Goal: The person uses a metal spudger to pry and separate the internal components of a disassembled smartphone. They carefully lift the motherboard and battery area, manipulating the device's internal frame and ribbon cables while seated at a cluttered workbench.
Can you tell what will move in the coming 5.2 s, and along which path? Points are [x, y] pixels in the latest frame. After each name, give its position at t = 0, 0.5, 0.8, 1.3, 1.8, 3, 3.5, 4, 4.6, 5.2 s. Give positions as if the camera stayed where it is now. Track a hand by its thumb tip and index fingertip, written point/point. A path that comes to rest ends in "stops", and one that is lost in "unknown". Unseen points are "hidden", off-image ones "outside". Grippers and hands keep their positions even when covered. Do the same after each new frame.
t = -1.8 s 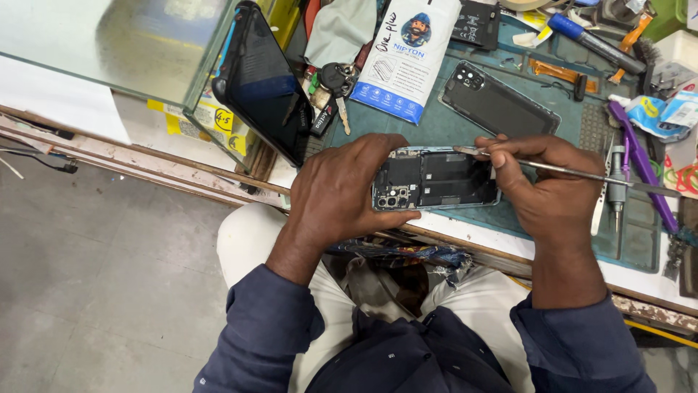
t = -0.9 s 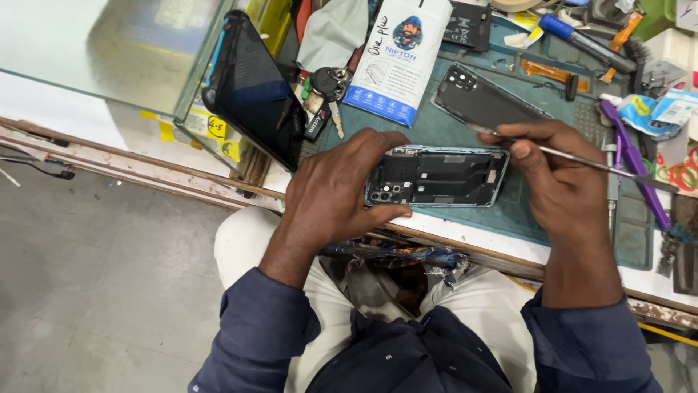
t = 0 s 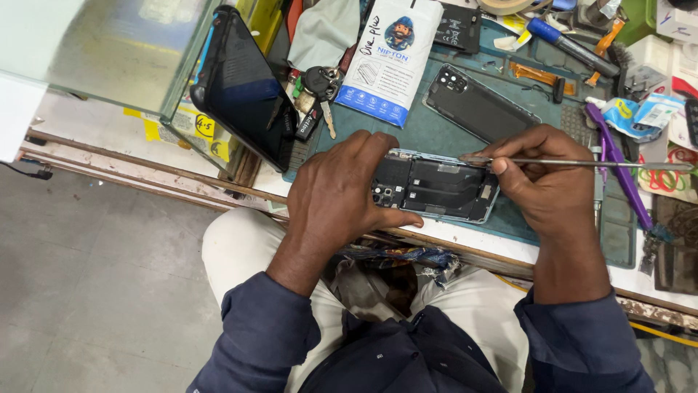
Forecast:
opened smartphone body: [432, 186] [431, 187] [431, 187] [433, 187] [434, 187] [433, 186] [438, 185] [461, 174] [490, 183] [464, 197]
metal spudger: [578, 164] [579, 165] [580, 166] [588, 167] [587, 170] [578, 170] [536, 194] [553, 207] [581, 226] [590, 255]
left hand: [416, 226]/[388, 148] [415, 227]/[389, 149] [415, 228]/[390, 149] [416, 228]/[389, 151] [417, 229]/[390, 152] [418, 229]/[393, 151] [421, 218]/[401, 143] [454, 204]/[446, 111] [484, 191]/[463, 127] [482, 182]/[442, 138]
right hand: [495, 160]/[503, 155] [494, 166]/[502, 162] [493, 166]/[499, 162] [498, 164]/[506, 161] [496, 168]/[506, 164] [491, 167]/[500, 163] [493, 172]/[490, 152] [508, 180]/[515, 163] [533, 194]/[544, 180] [567, 208]/[535, 181]

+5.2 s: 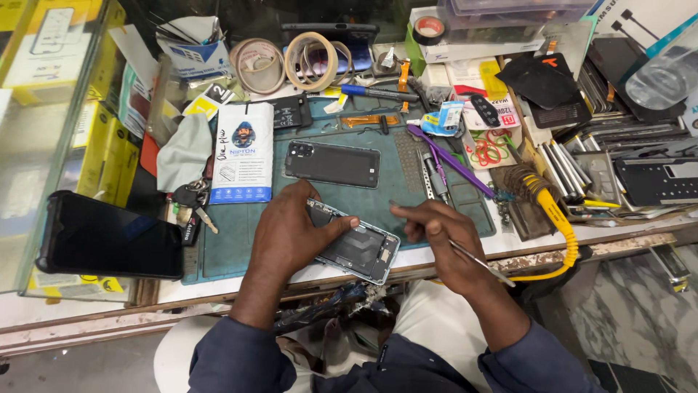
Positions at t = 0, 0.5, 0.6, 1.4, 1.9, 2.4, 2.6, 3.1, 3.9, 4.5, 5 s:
opened smartphone body: [349, 242] [352, 232] [351, 225] [349, 221] [347, 229] [345, 250] [352, 249] [352, 253] stops
metal spudger: [458, 247] [435, 247] [435, 242] [432, 231] [437, 234] [425, 283] [438, 269] [435, 270] [434, 276] stops
left hand: [355, 225]/[311, 203] [355, 212]/[313, 200] [356, 206]/[314, 193] [367, 234]/[325, 200] [345, 196]/[288, 164] [342, 188]/[322, 204] [347, 191]/[326, 204] [348, 198]/[331, 203] stops
right hand: [423, 219]/[396, 206] [399, 236]/[394, 219] [400, 231]/[396, 213] [394, 221]/[391, 207] [393, 231]/[395, 213] [388, 267]/[389, 256] [401, 250]/[398, 238] [399, 261]/[397, 249] [397, 265]/[393, 252] [398, 263]/[399, 253] [394, 263]/[399, 255]

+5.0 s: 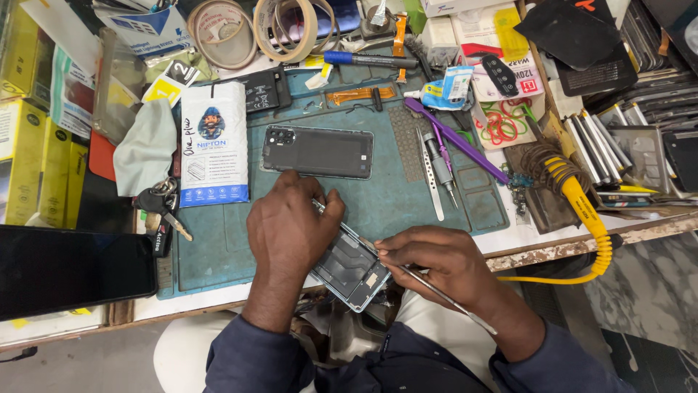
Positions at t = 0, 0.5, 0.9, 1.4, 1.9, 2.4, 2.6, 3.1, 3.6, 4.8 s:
right hand: [387, 268]/[392, 261] [389, 267]/[389, 257] [386, 271]/[390, 262] [388, 266]/[388, 256] [384, 269]/[392, 263] [387, 270]/[391, 261] [384, 268]/[389, 261] [384, 270]/[388, 260] [381, 268]/[380, 256] [378, 269]/[377, 255]

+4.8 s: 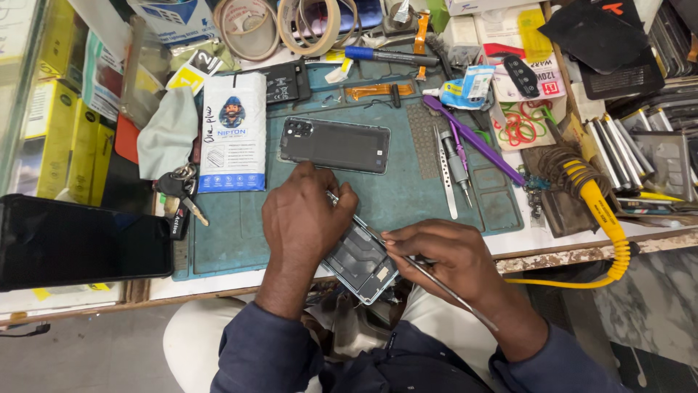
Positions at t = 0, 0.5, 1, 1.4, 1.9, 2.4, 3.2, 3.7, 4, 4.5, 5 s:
metal spudger: [434, 279] [432, 281] [430, 277] [431, 277] [429, 274] [439, 267] [427, 271] [425, 270] [425, 268] [426, 237] [400, 226]
left hand: [347, 188]/[330, 195] [348, 187]/[331, 195] [346, 188]/[332, 194] [347, 187]/[332, 194] [347, 186]/[332, 192] [346, 185]/[332, 192] [347, 186]/[333, 191] [345, 185]/[332, 192] [345, 184]/[332, 191] [338, 175]/[329, 186] [338, 175]/[330, 181]
right hand: [393, 262]/[393, 248] [390, 259]/[392, 247] [389, 256]/[390, 246] [389, 255]/[389, 242] [388, 253]/[389, 240] [392, 246]/[390, 237] [386, 252]/[387, 239] [384, 252]/[383, 236] [384, 251]/[383, 235] [383, 219]/[376, 205] [374, 199]/[380, 196]

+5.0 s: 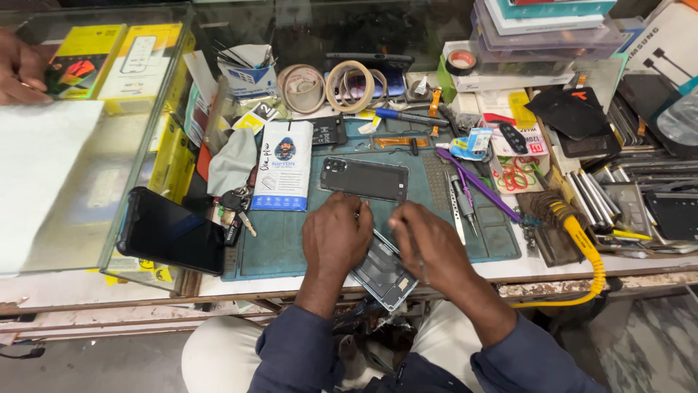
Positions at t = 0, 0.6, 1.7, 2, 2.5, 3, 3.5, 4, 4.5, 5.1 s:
opened smartphone body: [377, 264] [385, 238] [386, 233] [391, 234] [388, 233] [384, 234] stops
metal spudger: [414, 246] [462, 274] [468, 250] [462, 248] [464, 247] [460, 247] [461, 234] [473, 209] [434, 224] [433, 225]
left hand: [365, 204]/[357, 211] [361, 185]/[349, 203] [369, 227]/[355, 218] [387, 219]/[366, 219] [378, 234]/[361, 204] [370, 236]/[345, 187] [390, 244]/[350, 215] [391, 244]/[348, 218] [379, 231]/[349, 222] [379, 234]/[350, 221]
right hand: [394, 222]/[399, 221] [419, 253]/[438, 239] [431, 228]/[448, 224] [429, 231]/[445, 227] [429, 233]/[445, 228] [425, 235]/[441, 229] [439, 220]/[433, 204] [423, 205]/[417, 194] [399, 230]/[397, 219] [393, 230]/[390, 220]

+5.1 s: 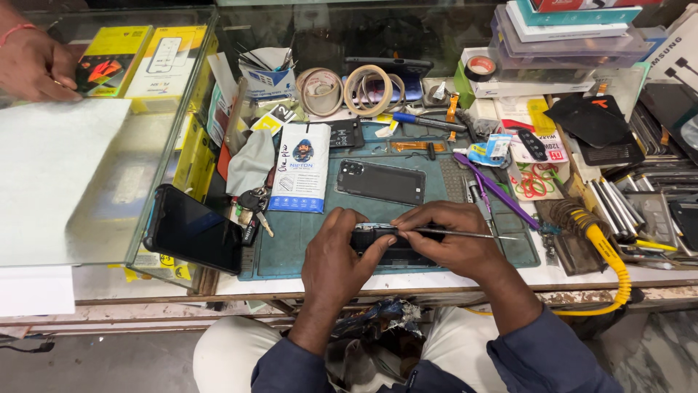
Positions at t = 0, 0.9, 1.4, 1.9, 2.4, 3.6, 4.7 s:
metal spudger: [447, 233] [466, 231] [459, 232] [458, 233] [457, 232] [460, 233] [464, 233]
right hand: [407, 237]/[404, 227] [422, 236]/[422, 227] [416, 240]/[417, 228] [414, 240]/[417, 228] stops

